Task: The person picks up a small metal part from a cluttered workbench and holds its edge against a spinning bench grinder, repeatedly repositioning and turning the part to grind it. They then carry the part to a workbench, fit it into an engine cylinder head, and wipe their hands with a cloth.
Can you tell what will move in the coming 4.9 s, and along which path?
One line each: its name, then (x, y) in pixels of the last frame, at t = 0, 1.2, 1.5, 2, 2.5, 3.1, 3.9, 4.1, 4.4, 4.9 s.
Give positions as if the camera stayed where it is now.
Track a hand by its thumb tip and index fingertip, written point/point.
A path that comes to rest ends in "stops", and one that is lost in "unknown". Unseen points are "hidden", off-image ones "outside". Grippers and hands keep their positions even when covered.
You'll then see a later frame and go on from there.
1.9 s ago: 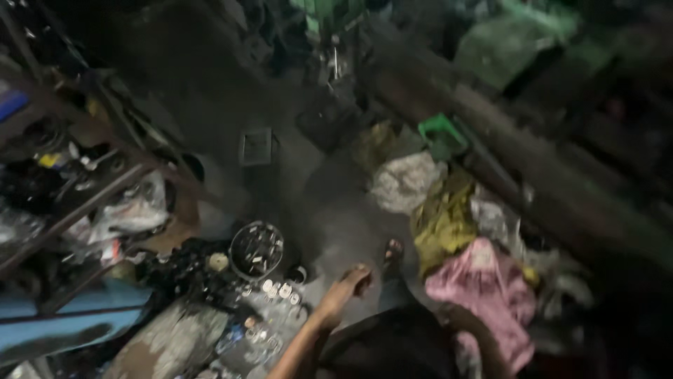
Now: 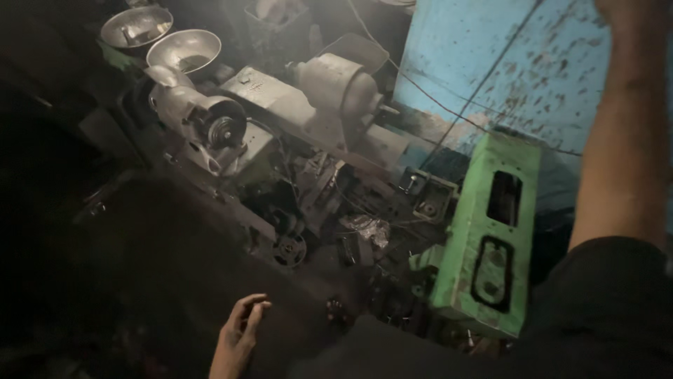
small metal engine valve: hidden hidden hidden hidden hidden (125, 1) (144, 104) (141, 128) (151, 149) (161, 134)
left hand: (258, 303)/(263, 298) (86, 185)/(99, 185) (99, 136)/(109, 135) (122, 29)/(128, 37) (140, 31)/(141, 29) outside (144, 101)/(151, 108) (139, 129)/(149, 134) (146, 147)/(146, 156) (153, 131)/(160, 139)
right hand: (561, 10)/(559, 17) (223, 242)/(226, 246) (205, 230)/(209, 235) (158, 175)/(161, 181) (121, 138)/(126, 147) (126, 135)/(134, 144) (137, 123)/(148, 124) (137, 125)/(149, 123) (151, 149)/(158, 147) (163, 135)/(171, 134)

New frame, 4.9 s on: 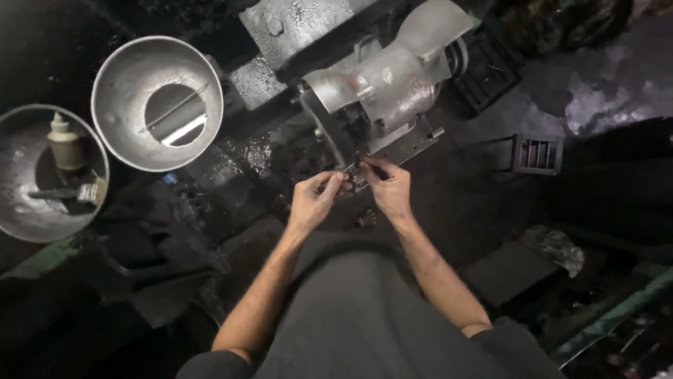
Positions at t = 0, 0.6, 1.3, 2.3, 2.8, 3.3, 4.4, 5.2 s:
small metal engine valve: (348, 168) (346, 171) (347, 170) (341, 187) (353, 176) (352, 172) (360, 171) (352, 171)
left hand: (339, 177)/(344, 176) (341, 178)/(349, 174) (341, 175)/(349, 173) (326, 197)/(328, 188) (342, 177)/(354, 176) (341, 178)/(347, 172) (345, 176)/(361, 178) (342, 178)/(348, 171)
right hand: (359, 163)/(360, 153) (362, 161)/(364, 155) (361, 161)/(364, 155) (355, 192)/(358, 184) (364, 166)/(368, 160) (364, 163)/(368, 158) (372, 171)/(376, 164) (364, 165)/(367, 160)

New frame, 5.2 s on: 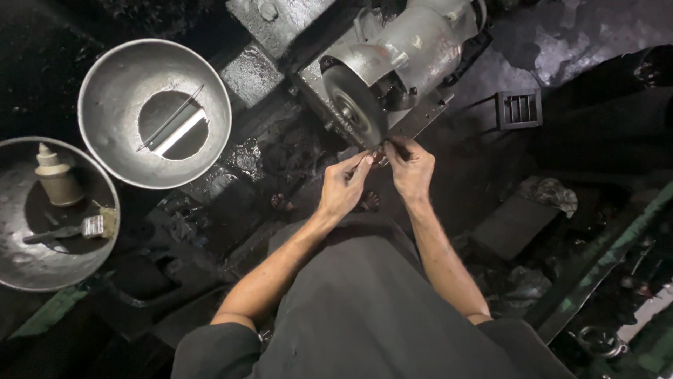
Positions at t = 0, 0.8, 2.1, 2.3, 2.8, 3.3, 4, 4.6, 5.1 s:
small metal engine valve: (375, 151) (381, 148) (376, 160) (380, 151) (374, 153) (371, 167) (377, 151) (373, 151) (381, 149)
left hand: (369, 159)/(371, 152) (370, 155)/(382, 156) (366, 168)/(370, 161) (372, 160)/(383, 158) (367, 159)/(376, 155) (367, 178)/(370, 167) (369, 159)/(378, 152) (364, 158)/(372, 154) (369, 156)/(383, 157)
right hand: (386, 142)/(387, 137) (392, 141)/(393, 135) (389, 156)/(391, 152) (392, 143)/(394, 139) (388, 141)/(389, 136) (389, 160)/(390, 154) (389, 140)/(390, 136) (382, 142)/(383, 139) (390, 143)/(392, 139)

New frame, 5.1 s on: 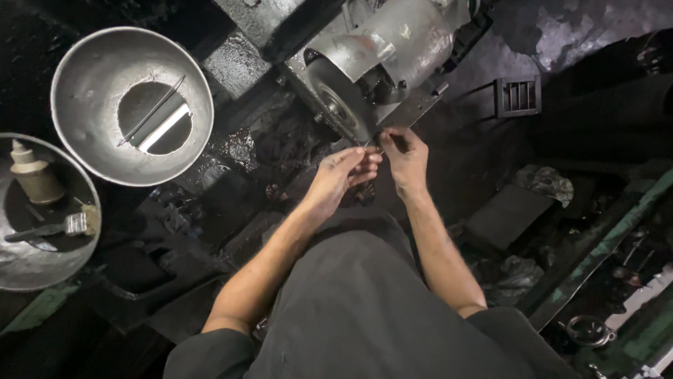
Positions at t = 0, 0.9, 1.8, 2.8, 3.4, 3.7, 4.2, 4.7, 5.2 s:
small metal engine valve: (371, 142) (366, 153) (363, 144) (370, 144) (356, 157) (368, 139) (365, 142) (370, 191) (371, 147)
left hand: (358, 151)/(374, 151) (360, 168)/(363, 159) (354, 153)/(361, 147) (358, 153)/(367, 145) (349, 168)/(351, 160) (360, 147)/(374, 147) (354, 151)/(366, 147) (363, 207)/(362, 195) (365, 159)/(370, 151)
right hand: (382, 136)/(383, 132) (378, 146)/(378, 141) (372, 133)/(374, 129) (379, 133)/(379, 129) (372, 153)/(371, 146) (381, 131)/(383, 126) (372, 133)/(373, 126) (387, 188)/(388, 184) (382, 140)/(382, 136)

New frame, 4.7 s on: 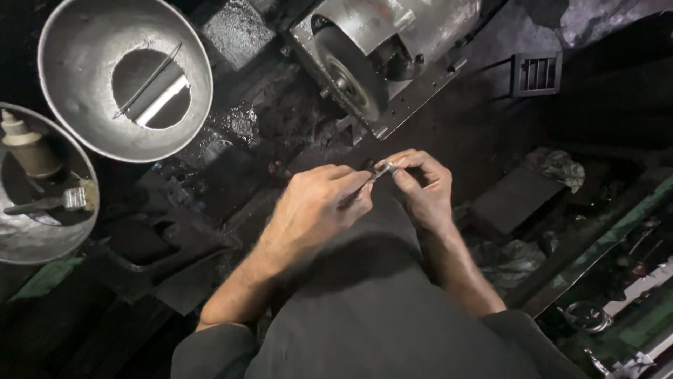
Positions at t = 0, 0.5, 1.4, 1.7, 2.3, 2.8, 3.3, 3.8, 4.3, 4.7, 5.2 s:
small metal engine valve: (377, 175) (379, 127) (353, 145) (357, 133) (352, 127) (353, 125) stops
left hand: (369, 193)/(369, 180) (373, 140)/(378, 132) (354, 155)/(358, 149) (353, 143)/(355, 132) (346, 135)/(355, 120) (344, 137)/(355, 122) (344, 138)/(357, 122) (348, 139)/(359, 119) (352, 135)/(360, 123) (353, 134)/(363, 126) (358, 132)/(366, 122)
right hand: (395, 172)/(396, 168) (392, 120)/(391, 115) (360, 146)/(348, 139) (363, 133)/(351, 131) (359, 130)/(350, 127) (360, 128)/(353, 123) (361, 127)/(356, 126) (362, 128)/(358, 124) (363, 127)/(361, 123) stops

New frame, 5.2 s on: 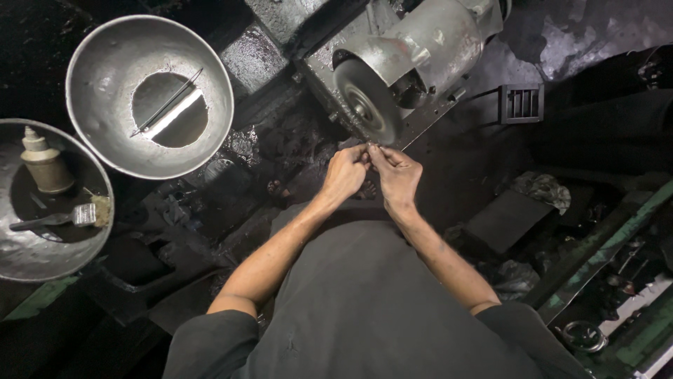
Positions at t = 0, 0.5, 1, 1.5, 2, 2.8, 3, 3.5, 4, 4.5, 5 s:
small metal engine valve: (367, 146) (387, 154) (382, 168) (366, 151) (369, 148) (372, 150) stops
left hand: (367, 154)/(374, 145) (383, 167)/(394, 166) (378, 177)/(379, 167) (365, 158)/(364, 145) (372, 156)/(368, 147) (374, 158)/(370, 152) stops
right hand: (375, 150)/(374, 146) (391, 159)/(390, 157) (378, 170)/(381, 163) (371, 154)/(364, 153) (376, 151)/(373, 149) (378, 153)/(376, 150) (380, 153)/(379, 151) stops

